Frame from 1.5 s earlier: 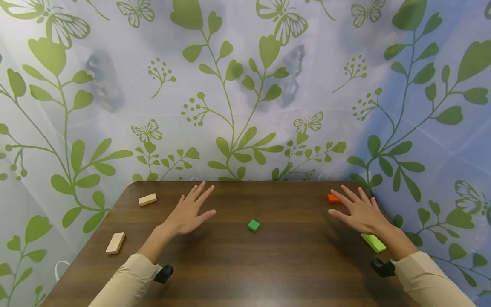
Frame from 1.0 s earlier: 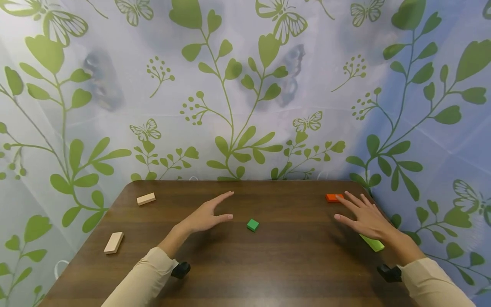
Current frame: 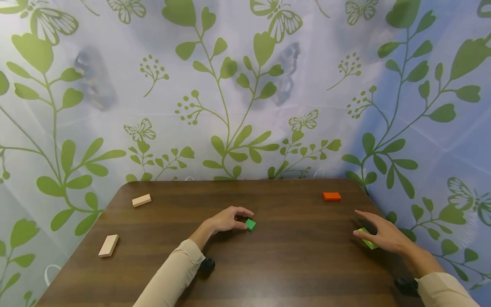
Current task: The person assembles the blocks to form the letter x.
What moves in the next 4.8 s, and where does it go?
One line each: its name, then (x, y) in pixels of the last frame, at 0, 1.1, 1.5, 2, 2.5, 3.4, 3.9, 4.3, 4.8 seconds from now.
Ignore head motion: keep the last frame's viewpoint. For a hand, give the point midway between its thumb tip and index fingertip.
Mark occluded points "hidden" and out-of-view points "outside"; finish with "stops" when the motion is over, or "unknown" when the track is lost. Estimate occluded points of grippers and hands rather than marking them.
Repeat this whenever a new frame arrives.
lime green rectangular block: (367, 240) (368, 236) (368, 235) (346, 227) (325, 220) (297, 218) (280, 221) (271, 227) (261, 230)
right hand: (359, 223) (370, 238) (369, 236) (348, 228) (325, 222) (297, 221) (280, 225) (270, 231) (263, 235)

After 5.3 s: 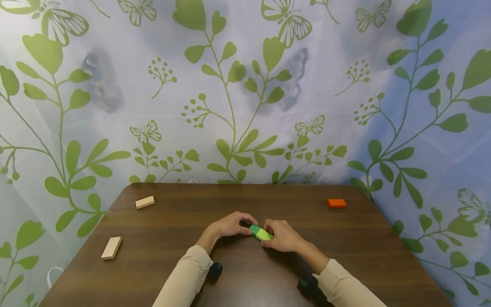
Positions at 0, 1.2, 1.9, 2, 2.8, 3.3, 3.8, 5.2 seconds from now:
left hand: (258, 231) (241, 221) (181, 214) (171, 216) (115, 239) (119, 246) unknown
right hand: (266, 241) (265, 228) (263, 232) stops

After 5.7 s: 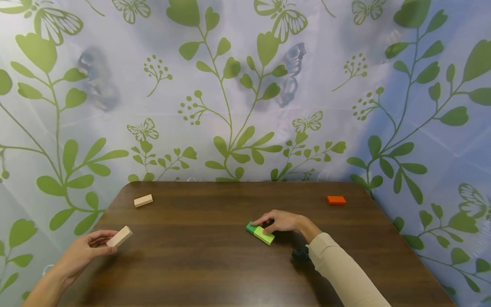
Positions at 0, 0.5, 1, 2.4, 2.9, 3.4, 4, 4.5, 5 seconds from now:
natural wooden rectangular block: (119, 238) (130, 233) (135, 231) (156, 229) (163, 227) (170, 226) (180, 227) (192, 226) (208, 229)
left hand: (120, 243) (130, 238) (135, 236) (155, 232) (162, 231) (169, 230) (180, 230) (192, 231) (207, 234)

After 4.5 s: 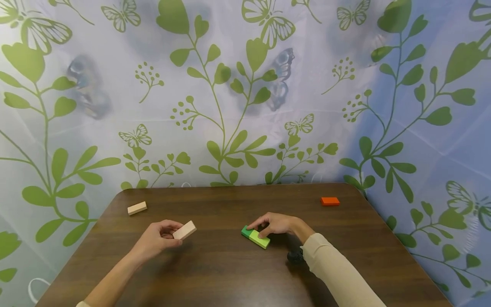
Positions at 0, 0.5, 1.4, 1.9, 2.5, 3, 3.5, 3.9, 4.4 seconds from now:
natural wooden rectangular block: (184, 231) (199, 233) (221, 240) (231, 242) (238, 242) stops
left hand: (186, 236) (200, 239) (223, 246) (235, 248) (241, 250) (242, 247) (244, 248) (244, 246) (245, 237)

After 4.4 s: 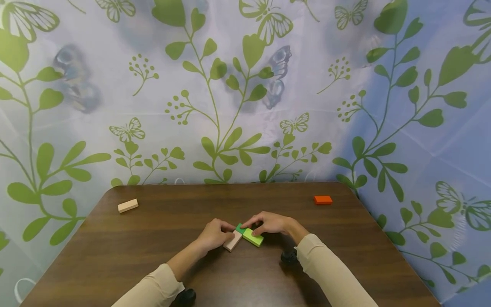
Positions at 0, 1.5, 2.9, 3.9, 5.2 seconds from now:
orange rectangular block: (323, 200) (323, 200) (323, 200) (321, 202) (303, 200)
right hand: (249, 233) (277, 217) (320, 196) (326, 204) (307, 203)

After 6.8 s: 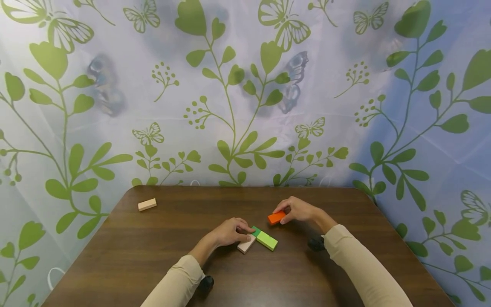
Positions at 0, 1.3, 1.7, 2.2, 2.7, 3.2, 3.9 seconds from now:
orange rectangular block: (277, 217) (263, 222) stops
right hand: (280, 219) (266, 225) (265, 226) (264, 227) (263, 218) (265, 232) (264, 234)

